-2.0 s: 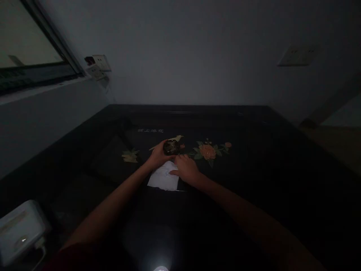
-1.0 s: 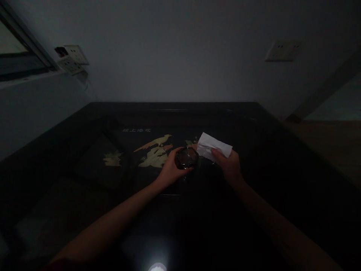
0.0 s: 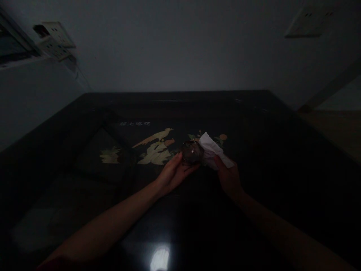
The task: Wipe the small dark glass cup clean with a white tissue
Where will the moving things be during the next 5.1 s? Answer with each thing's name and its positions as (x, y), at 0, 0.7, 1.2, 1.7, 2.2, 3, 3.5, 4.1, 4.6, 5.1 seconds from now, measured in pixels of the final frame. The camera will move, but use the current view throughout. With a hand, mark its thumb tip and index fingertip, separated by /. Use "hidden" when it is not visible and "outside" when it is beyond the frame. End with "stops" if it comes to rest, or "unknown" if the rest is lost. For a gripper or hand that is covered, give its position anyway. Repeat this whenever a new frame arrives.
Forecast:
white tissue: (214, 151) (208, 165) (199, 169) (200, 166) (198, 168) (197, 169) (194, 168) (197, 171) (190, 169) (196, 169)
left hand: (183, 152)/(191, 148) (183, 151)/(190, 148) (188, 160)/(191, 152) (187, 155)/(191, 152) (191, 161)/(191, 148) (187, 155)/(191, 149) (188, 156)/(190, 147) (186, 155)/(191, 150) (186, 154)/(189, 149) (184, 152)/(190, 149)
right hand: (213, 156)/(207, 153) (212, 172)/(204, 155) (203, 174)/(191, 161) (207, 174)/(200, 159) (199, 178)/(186, 166) (198, 174)/(187, 162) (189, 185)/(185, 164) (199, 175)/(187, 163) (189, 189)/(184, 166) (202, 173)/(188, 163)

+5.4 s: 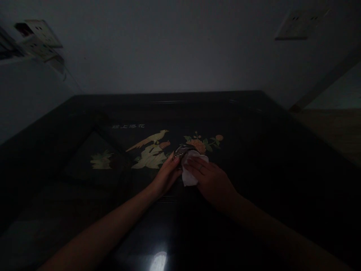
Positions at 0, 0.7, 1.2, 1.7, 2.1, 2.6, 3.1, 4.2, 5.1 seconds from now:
white tissue: (192, 169) (183, 164) (188, 167) (182, 165) (193, 167) (185, 165) (186, 166) (184, 165) (189, 162)
left hand: (180, 157)/(186, 150) (176, 150)/(186, 151) stops
right hand: (196, 175)/(182, 166) (186, 174)/(175, 162) (191, 173)/(185, 170) (184, 176)/(176, 163) (193, 169)/(188, 168) (183, 176)/(178, 164) (188, 173)/(180, 164) (178, 181)/(173, 161) (193, 171)/(179, 164)

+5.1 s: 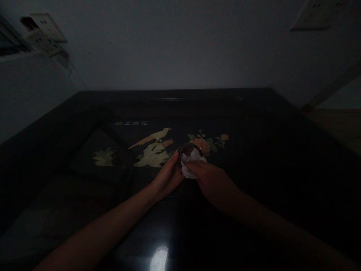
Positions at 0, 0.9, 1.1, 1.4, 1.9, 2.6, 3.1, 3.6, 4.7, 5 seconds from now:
white tissue: (192, 163) (195, 165) (191, 165) (189, 165) (195, 166) (186, 167) (193, 167) (188, 166) (185, 167) (189, 166)
right hand: (196, 173)/(182, 164) (193, 170)/(185, 164) (194, 172)/(180, 164) (189, 173)/(175, 166) (197, 170)/(187, 165) (191, 178)/(178, 163) (196, 173)/(184, 167) (190, 179)/(176, 164) (188, 183)/(179, 162) (194, 176)/(181, 163)

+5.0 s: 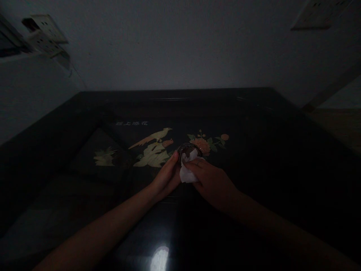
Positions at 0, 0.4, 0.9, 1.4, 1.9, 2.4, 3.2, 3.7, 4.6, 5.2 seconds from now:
left hand: (180, 151)/(191, 149) (180, 150)/(192, 149) (179, 152)/(190, 149) (178, 151)/(191, 149) (180, 153)/(189, 150) (178, 152)/(190, 151) (179, 153)/(190, 152) (179, 153)/(189, 151) (182, 162)/(193, 159) (178, 152)/(189, 151)
right hand: (194, 176)/(181, 163) (194, 171)/(186, 166) (183, 185)/(176, 163) (195, 172)/(188, 167) (188, 176)/(180, 172) (196, 175)/(182, 168) (190, 182)/(176, 166) (198, 172)/(186, 170) (199, 177)/(190, 182) (197, 172)/(186, 168)

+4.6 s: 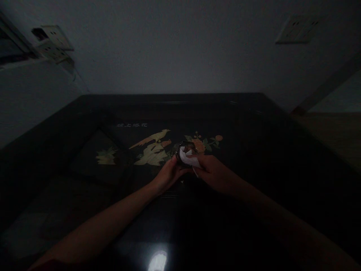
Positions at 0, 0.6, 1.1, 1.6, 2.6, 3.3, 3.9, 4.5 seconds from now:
left hand: (179, 155)/(189, 154) (176, 148)/(185, 147) (180, 153)/(185, 148) (175, 151)/(183, 147) (175, 150)/(185, 149) (175, 147)/(185, 146) (178, 151)/(183, 148) (175, 149)/(183, 147)
right hand: (194, 168)/(186, 172) (192, 165)/(183, 162) (192, 168)/(179, 161) (188, 171)/(175, 162) (184, 169)/(171, 162) (190, 164)/(181, 160) (184, 168)/(174, 160) (191, 164)/(181, 160)

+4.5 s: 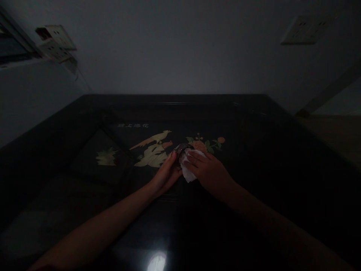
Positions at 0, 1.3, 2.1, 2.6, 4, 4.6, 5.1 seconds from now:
right hand: (193, 168)/(182, 164) (191, 167)/(184, 163) (184, 170)/(180, 172) (193, 167)/(183, 163) (192, 171)/(178, 165) stops

